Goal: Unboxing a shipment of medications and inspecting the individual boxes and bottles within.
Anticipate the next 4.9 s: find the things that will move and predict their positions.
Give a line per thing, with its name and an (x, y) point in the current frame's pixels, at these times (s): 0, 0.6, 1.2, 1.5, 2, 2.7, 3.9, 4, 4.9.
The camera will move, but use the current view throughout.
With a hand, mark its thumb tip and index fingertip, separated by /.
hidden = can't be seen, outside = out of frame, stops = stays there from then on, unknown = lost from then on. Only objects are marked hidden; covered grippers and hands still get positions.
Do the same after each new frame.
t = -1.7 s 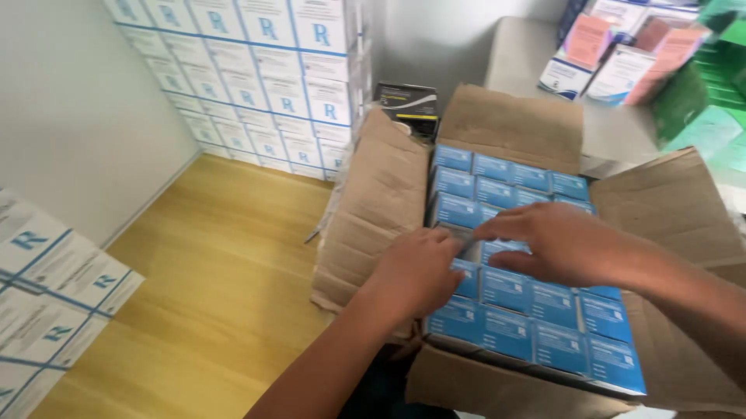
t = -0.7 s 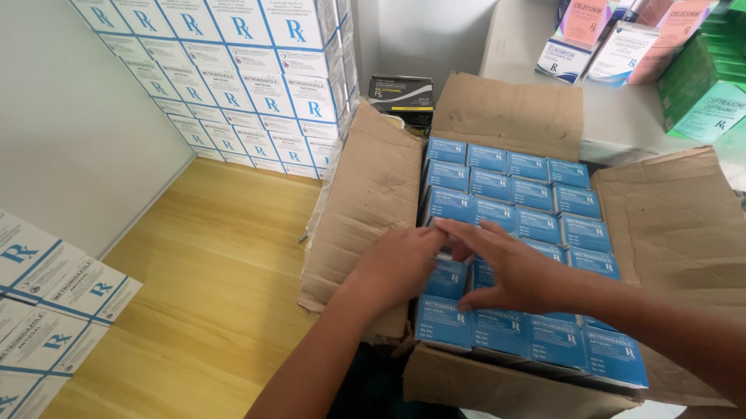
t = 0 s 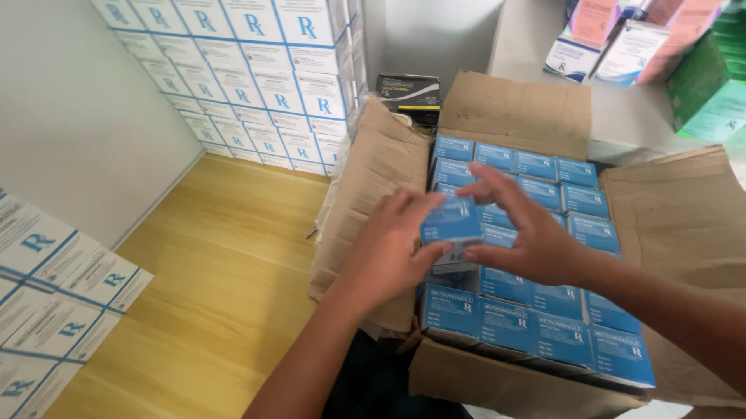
blue and white Metronidazole box: (452, 234) (188, 337) (117, 368) (78, 392) (89, 394) (99, 377) (137, 354) (136, 356) (159, 354)
folded white paper leaflet: hidden hidden hidden hidden hidden (52, 363) (142, 242) (192, 239) (130, 315)
clear plastic medicine bottle: hidden hidden hidden hidden hidden hidden (127, 346) (127, 346) (53, 327)
left hand: (446, 253)/(442, 200) (129, 380)/(116, 307) (83, 398)/(53, 350) outside (31, 370)/(38, 355) (95, 391)/(74, 385) (148, 381)/(110, 321) (150, 384)/(106, 323) (165, 388)/(133, 318)
right hand: (471, 257)/(472, 164) (223, 354)/(171, 268) (125, 390)/(86, 326) (126, 395)/(66, 330) (139, 377)/(56, 364) (135, 370)/(63, 335) (176, 227)/(153, 222) (198, 219)/(204, 216) (54, 265)/(58, 255)

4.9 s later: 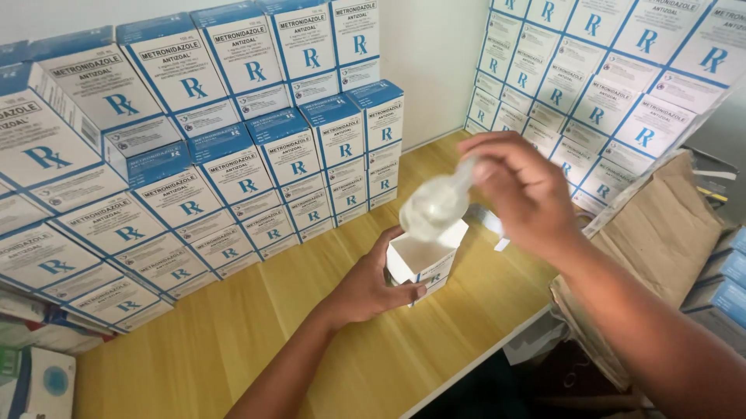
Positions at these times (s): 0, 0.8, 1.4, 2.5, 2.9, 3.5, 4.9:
folded white paper leaflet: (490, 226) hidden hidden (482, 223) (449, 177) (423, 243) hidden
clear plastic medicine bottle: (437, 204) (427, 215) (421, 214) (415, 255) (415, 255) hidden hidden
left hand: (425, 290)/(409, 227) (431, 269)/(404, 200) (359, 211)/(403, 223) (416, 266)/(384, 198) (361, 223)/(367, 196) (405, 252)/(402, 244) (396, 253)/(391, 223)
right hand: (480, 165)/(469, 160) (489, 159)/(463, 174) (482, 172)/(458, 174) (490, 225)/(486, 224) (493, 202)/(471, 193) (452, 236)/(440, 229) (443, 244)/(426, 213)

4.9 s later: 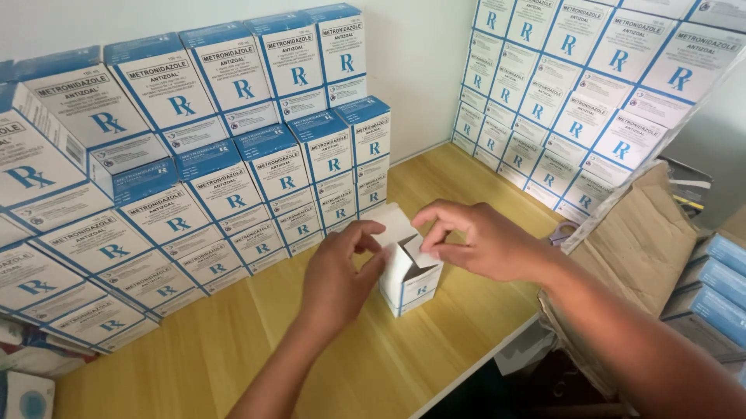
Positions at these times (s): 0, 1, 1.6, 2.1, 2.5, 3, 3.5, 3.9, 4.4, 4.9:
blue and white Metronidazole box: (410, 275) (409, 281) (406, 281) (412, 281) (360, 266) (64, 150) (78, 158) (86, 150) (68, 152) (68, 152)
left hand: (388, 263)/(382, 235) (404, 283)/(400, 264) (399, 268)/(396, 263) (409, 285)/(402, 268) (363, 282)/(349, 245) (89, 217)/outside (128, 210)/(21, 198) (132, 214)/(30, 196) (144, 214)/(60, 197) (158, 224)/(103, 197)
right hand: (433, 255)/(417, 224) (429, 272)/(422, 261) (425, 270)/(419, 262) (433, 307)/(416, 264) (380, 278)/(389, 239) (97, 163)/(93, 103) (129, 207)/(95, 144) (152, 189)/(114, 134) (151, 203)/(116, 129) (161, 228)/(118, 176)

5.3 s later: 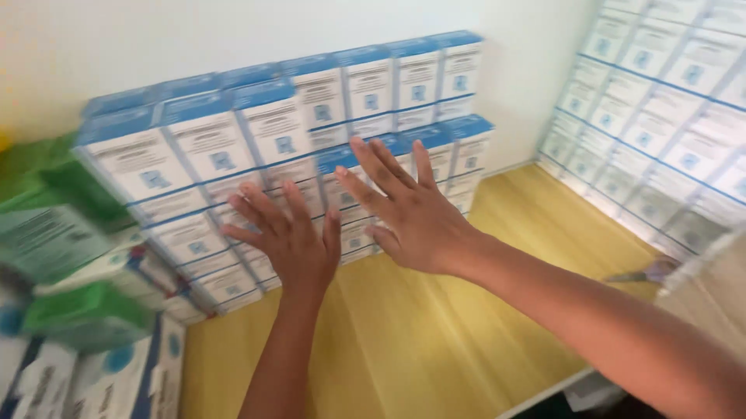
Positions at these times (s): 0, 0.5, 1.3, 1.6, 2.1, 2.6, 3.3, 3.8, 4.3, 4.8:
blue and white Metronidazole box: outside outside outside outside (587, 296) (474, 274) (477, 291) (461, 283) (469, 284) (472, 294)
left hand: (337, 209)/(294, 179) (712, 363)/outside outside outside (558, 288)/(567, 260) (461, 278)/(465, 265) (455, 268)/(464, 249) (437, 250)/(432, 258) (460, 294)/(451, 268) (465, 316)/(445, 262)
right hand: (372, 224)/(341, 167) outside/(728, 276) outside outside (569, 317)/(549, 243) (473, 300)/(460, 252) (478, 305)/(470, 245) (481, 301)/(466, 251) (478, 298)/(475, 247) (483, 277)/(479, 254)

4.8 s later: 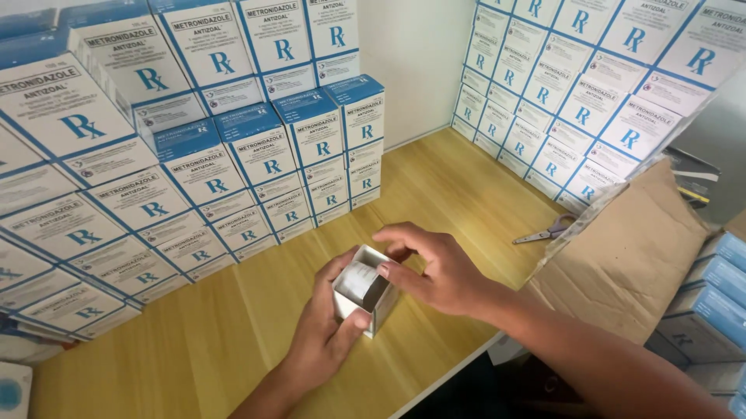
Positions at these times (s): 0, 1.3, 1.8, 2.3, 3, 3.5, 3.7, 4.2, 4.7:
blue and white Metronidazole box: (366, 293) (382, 305) (355, 280) (332, 266) (332, 266) (332, 266) (332, 266) (369, 289) (368, 287)
clear plastic medicine bottle: hidden hidden (413, 235) (384, 266) (381, 266) (388, 265) (384, 272) (371, 249) hidden
left hand: (368, 313)/(345, 254) (390, 330)/(361, 253) (377, 319)/(304, 225) (394, 317)/(366, 265) (361, 307)/(350, 251) (338, 284)/(382, 267) (397, 321)/(351, 252) (375, 302)/(335, 232) (382, 308)/(337, 239)
right hand: (382, 269)/(378, 242) (392, 313)/(397, 296) (477, 178)/(442, 197) (445, 201)/(411, 232) (452, 217)/(441, 253) (445, 215)/(420, 231) (428, 235)/(413, 229) (400, 250)/(419, 214) (376, 283)/(372, 263)

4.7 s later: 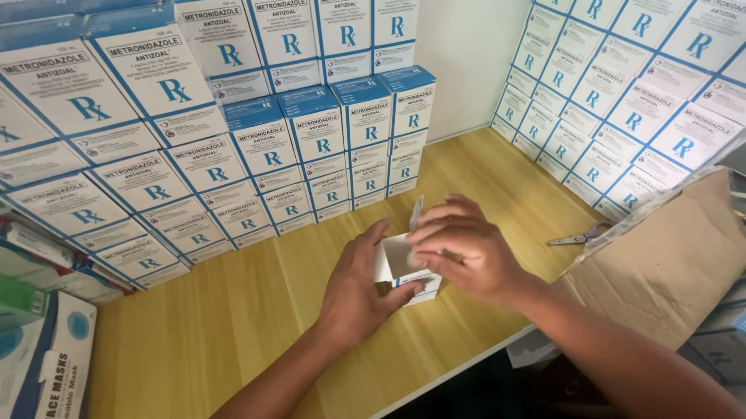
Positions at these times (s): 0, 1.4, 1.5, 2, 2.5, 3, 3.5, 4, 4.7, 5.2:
folded white paper leaflet: hidden (425, 260) (422, 259) (438, 239) (422, 253) (424, 239) hidden hidden hidden hidden
left hand: (419, 291)/(380, 220) (402, 208)/(376, 223) (388, 211)/(366, 226) (378, 218)/(395, 188) (405, 267)/(409, 260) (409, 265)/(402, 255) (355, 257)/(374, 214) (406, 256)/(382, 168) (397, 267)/(416, 236) (410, 286)/(413, 243)
right hand: (417, 264)/(416, 244) (468, 262)/(463, 229) (476, 270)/(454, 268) (500, 226)/(477, 226) (448, 248)/(439, 238) (421, 271)/(427, 260) (448, 224)/(450, 189) (431, 253)/(427, 220) (430, 264)/(417, 215) (430, 269)/(424, 249)

